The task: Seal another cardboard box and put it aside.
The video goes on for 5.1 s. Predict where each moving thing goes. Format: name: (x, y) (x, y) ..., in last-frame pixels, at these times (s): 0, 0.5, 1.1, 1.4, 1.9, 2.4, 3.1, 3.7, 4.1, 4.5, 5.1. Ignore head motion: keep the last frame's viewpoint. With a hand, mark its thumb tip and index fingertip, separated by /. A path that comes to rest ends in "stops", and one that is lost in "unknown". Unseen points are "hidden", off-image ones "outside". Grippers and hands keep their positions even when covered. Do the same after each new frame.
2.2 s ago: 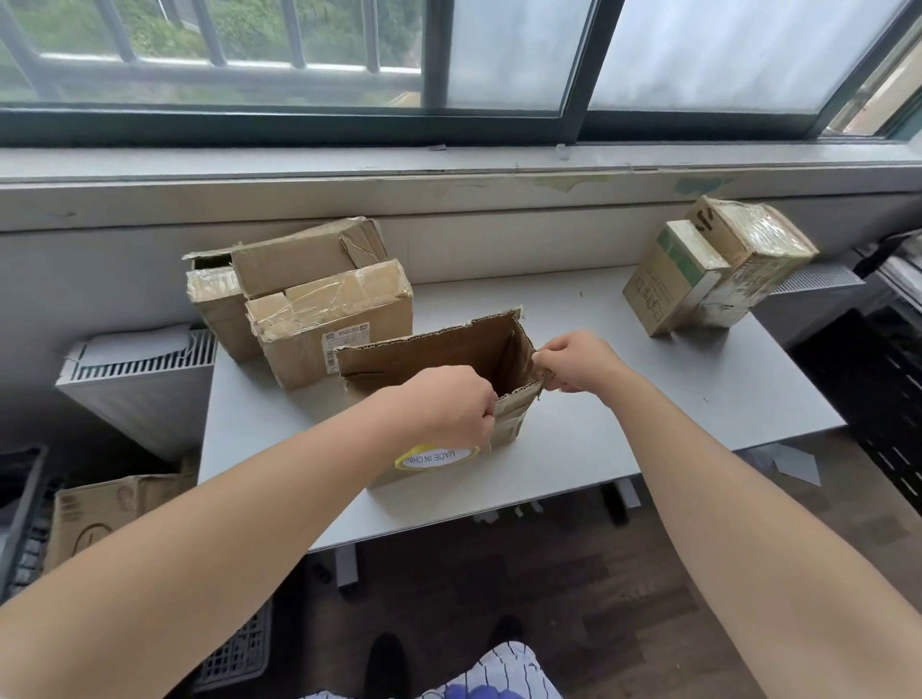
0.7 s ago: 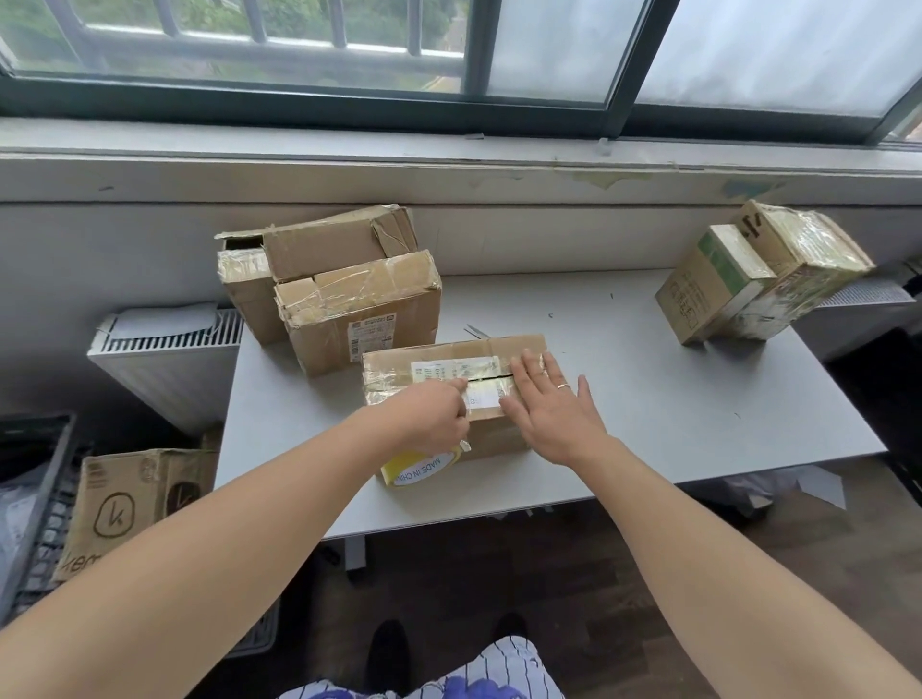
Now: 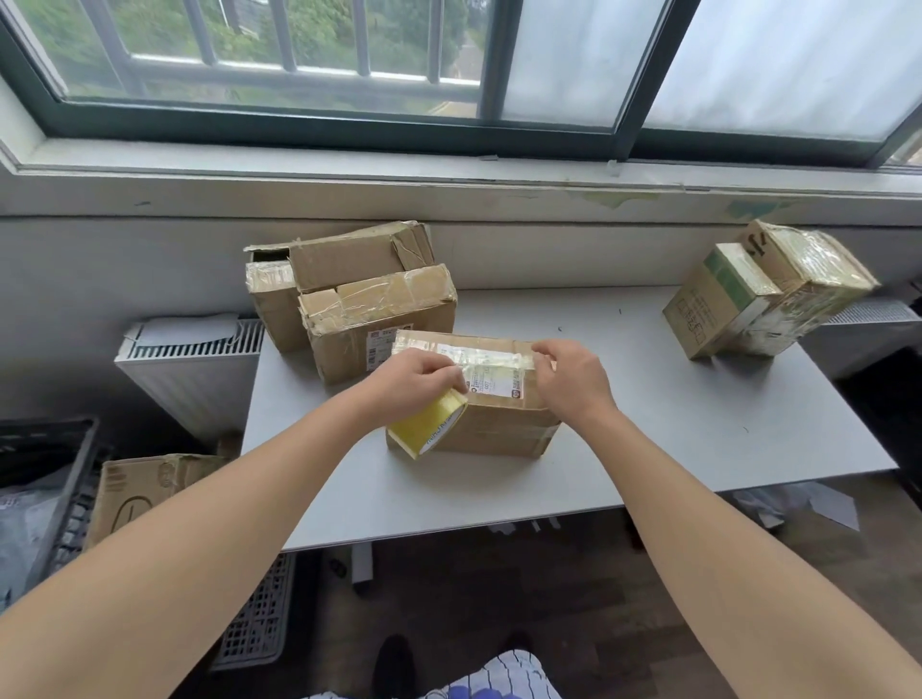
yellowish roll of packing tape: (428, 422) (436, 426) (452, 413) (515, 378) (585, 343) (555, 328) (497, 338) (466, 366) (490, 365) (501, 361) (503, 359)
left hand: (457, 369)/(465, 393) (464, 372)/(459, 399) (491, 392)/(496, 385) (547, 360)/(538, 325) (630, 313)/(599, 300) (596, 324)/(567, 316) (538, 350)/(529, 343) (511, 365)/(507, 363) (515, 358)/(507, 359) (524, 354)/(522, 356) (554, 382)/(518, 359)
right hand: (538, 354)/(530, 350) (463, 388)/(480, 391) (476, 366)/(496, 376) (537, 334)/(559, 344) (611, 317)/(623, 332) (613, 363)/(619, 374) (607, 348)/(615, 358) (586, 353)/(598, 358) (594, 367)/(600, 373) (592, 376)/(595, 383) (561, 383)/(556, 397)

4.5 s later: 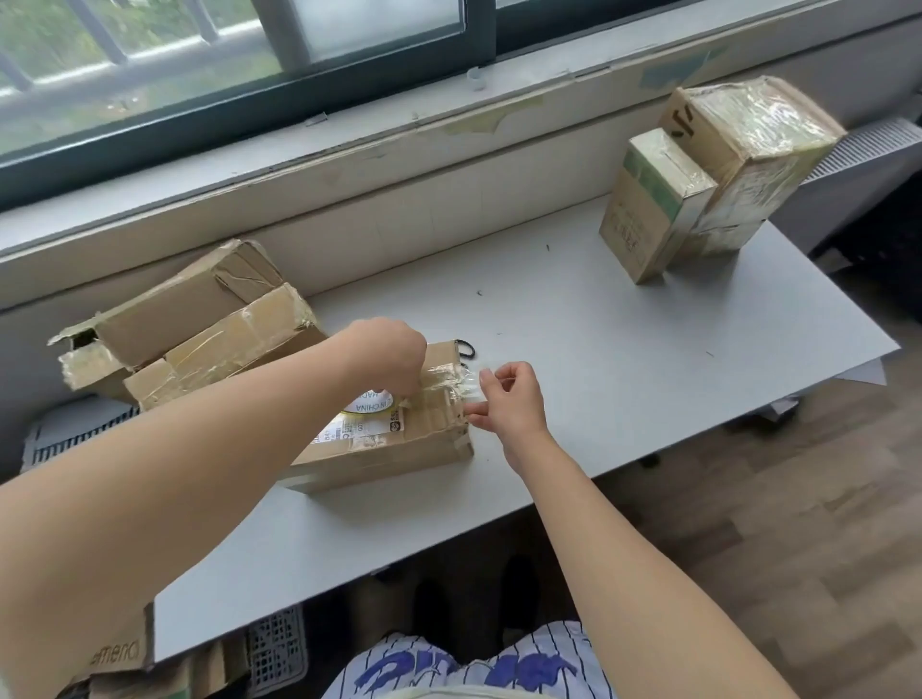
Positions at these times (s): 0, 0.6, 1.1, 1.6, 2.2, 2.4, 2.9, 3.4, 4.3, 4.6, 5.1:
brown cardboard box with white shipping label: (389, 427) (389, 427) (389, 427) (383, 423) (354, 423) (357, 423) (360, 426) (360, 431) (374, 428) stops
yellowish roll of packing tape: (363, 395) (365, 391) (367, 394) (361, 401) (302, 414) (305, 409) (187, 438) (122, 480) (250, 495) stops
left hand: (394, 373)/(386, 382) (440, 395)/(385, 384) (440, 398)/(388, 384) (433, 397)/(382, 392) (349, 376)/(311, 396) (355, 375)/(315, 390) (250, 393)/(190, 409) (192, 437)/(124, 453) (269, 461)/(231, 491) (269, 460)/(237, 493) (263, 464)/(253, 490)
right hand: (488, 370)/(494, 377) (462, 382)/(465, 396) (472, 390)/(485, 409) (445, 365)/(470, 390) (433, 357)/(452, 369) (431, 360)/(450, 358) (417, 370)/(434, 364) (410, 371)/(428, 362) (406, 369)/(430, 329) (286, 438)/(348, 374) (197, 523)/(239, 439)

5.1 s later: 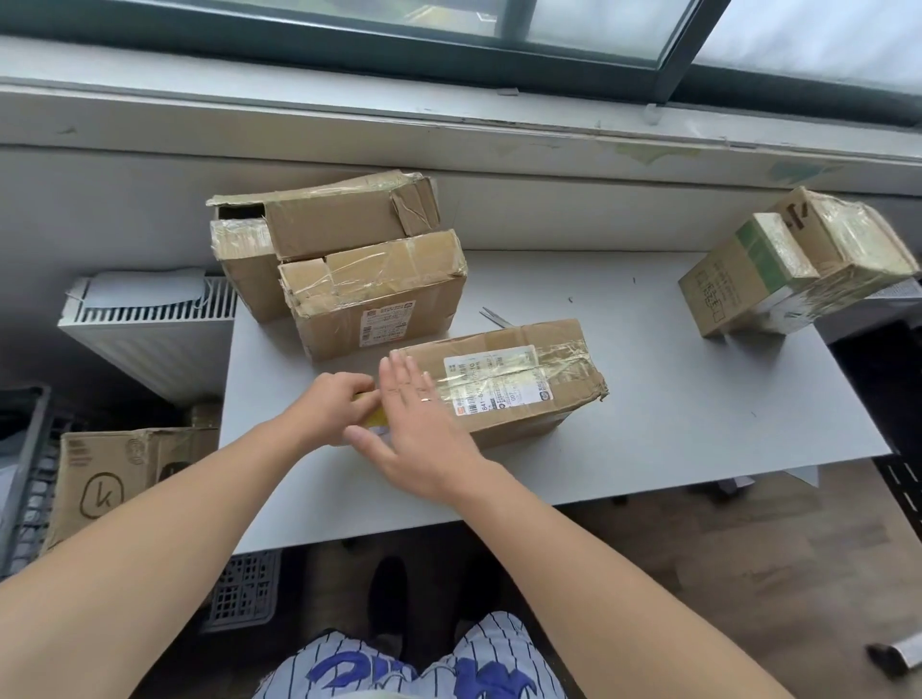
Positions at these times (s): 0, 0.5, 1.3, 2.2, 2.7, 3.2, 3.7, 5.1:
brown cardboard box with white shipping label: (493, 389) (493, 390) (494, 385) (508, 356) (557, 365) (584, 359) stops
yellowish roll of packing tape: (369, 415) (371, 419) (364, 422) (325, 303) (408, 324) (464, 356) (482, 363) (481, 370)
left hand: (385, 392)/(365, 414) (393, 388)/(356, 410) (394, 380)/(355, 407) (395, 285)/(351, 299) (468, 312)/(450, 310) (516, 325)/(518, 333) (541, 334)/(519, 339) (528, 347)/(519, 341)
right hand: (352, 426)/(390, 360) (441, 396)/(502, 362) (432, 438)/(397, 327) (519, 376)/(550, 252) (582, 417)/(623, 285) (635, 391)/(629, 324) (647, 311)/(645, 329) (546, 413)/(528, 275)

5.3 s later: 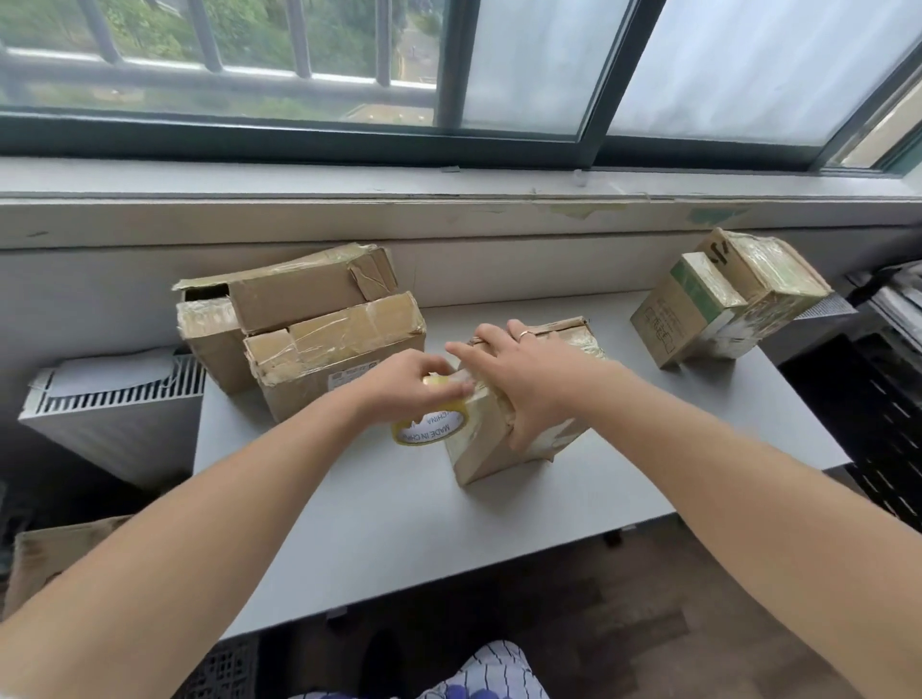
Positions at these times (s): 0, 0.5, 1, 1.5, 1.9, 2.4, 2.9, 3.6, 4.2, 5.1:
brown cardboard box with white shipping label: (519, 404) (510, 423) (560, 438) (561, 438) (554, 438) (562, 437) (550, 425) (511, 438) (503, 452) (558, 421)
yellowish roll of packing tape: (429, 417) (307, 426) (437, 443) (432, 444) (438, 457) (440, 463) (430, 472) (416, 402) (443, 360) (430, 389)
left hand: (471, 384)/(463, 386) (370, 389)/(312, 402) (475, 418)/(438, 425) (471, 422)/(441, 431) (473, 428)/(447, 442) (477, 427)/(446, 446) (472, 423)/(439, 458) (431, 346)/(416, 378) (459, 300)/(445, 335) (480, 346)/(436, 369)
right hand: (509, 446)/(448, 341) (561, 433)/(538, 335) (648, 474)/(625, 376) (650, 481)/(627, 385) (638, 470)/(631, 384) (506, 478)/(554, 401) (475, 491)/(473, 381) (477, 448)/(467, 334) (502, 434)/(481, 332) (581, 429)/(578, 319)

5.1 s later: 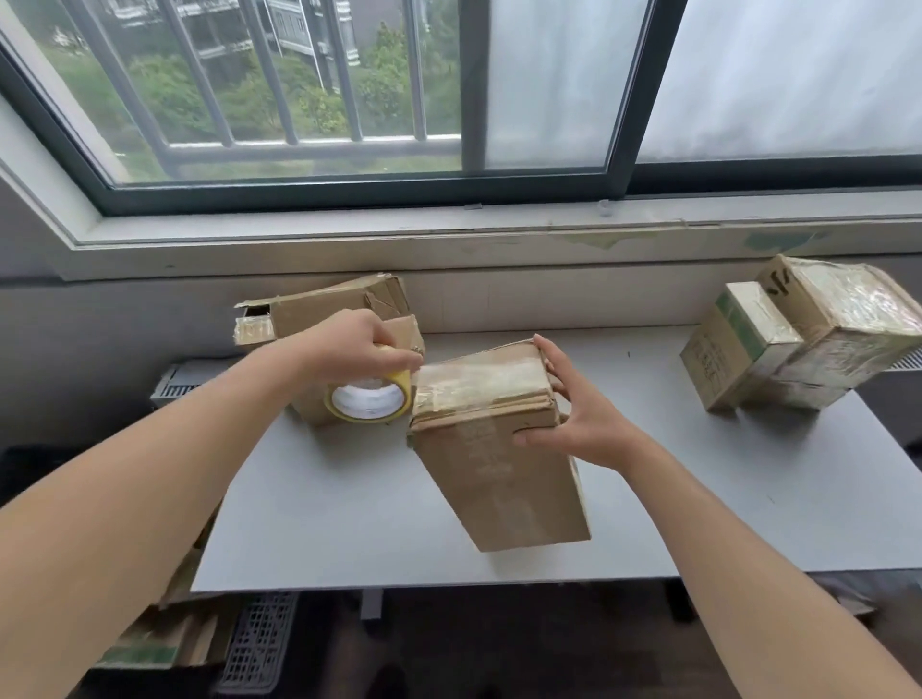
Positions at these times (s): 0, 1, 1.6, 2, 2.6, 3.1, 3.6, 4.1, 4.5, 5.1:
brown cardboard box with white shipping label: (497, 440) (560, 436) (557, 437) (552, 438) (550, 442) (555, 441) (558, 441) (512, 441) (541, 459) (555, 471)
yellowish roll of packing tape: (369, 393) (457, 438) (470, 446) (470, 457) (453, 441) (442, 461) (474, 469) (456, 403) (448, 437) (439, 429)
left hand: (420, 360)/(379, 378) (496, 393)/(490, 411) (512, 407)/(491, 426) (508, 413)/(492, 433) (497, 403)/(488, 412) (481, 426)/(473, 429) (501, 428)/(475, 456) (471, 365)/(427, 389) (489, 411)/(441, 421) (485, 418)/(442, 416)
right hand: (514, 450)/(527, 342) (647, 395)/(625, 368) (598, 395)/(627, 377) (499, 437)/(541, 388) (528, 485)/(505, 364) (524, 481)/(509, 362) (522, 481)/(508, 364) (543, 462)/(555, 333) (593, 493)/(619, 374) (622, 526)/(653, 423)

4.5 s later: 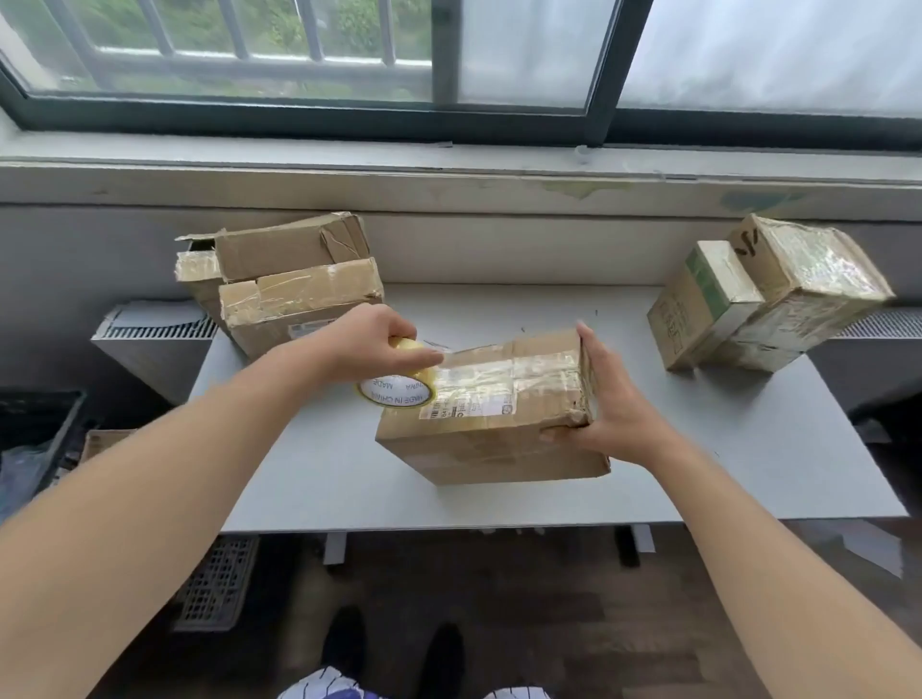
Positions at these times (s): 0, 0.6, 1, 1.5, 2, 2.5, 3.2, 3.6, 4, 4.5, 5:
brown cardboard box with white shipping label: (494, 406) (510, 420) (506, 419) (506, 419) (496, 414) (483, 402) (398, 373) (466, 361) (543, 380) (546, 385) (538, 377)
yellowish roll of packing tape: (398, 380) (391, 374) (382, 389) (380, 393) (381, 400) (373, 401) (278, 327) (280, 339) (402, 357) (444, 395) (446, 406)
left hand: (441, 355)/(391, 364) (438, 363)/(397, 361) (442, 384)/(379, 371) (437, 384)/(384, 381) (431, 388)/(384, 388) (405, 386)/(371, 396) (316, 291)/(265, 304) (324, 311)/(285, 330) (436, 339)/(391, 347) (481, 381)/(437, 386) (475, 385)/(447, 399)
right hand: (542, 440)/(577, 322) (571, 473)/(609, 375) (565, 474)/(604, 380) (559, 474)/(612, 379) (443, 433)/(525, 393) (390, 446)/(433, 371) (398, 384)/(410, 276) (490, 380)/(505, 279) (590, 417)/(599, 315) (592, 422)/(618, 330) (428, 417)/(486, 332)

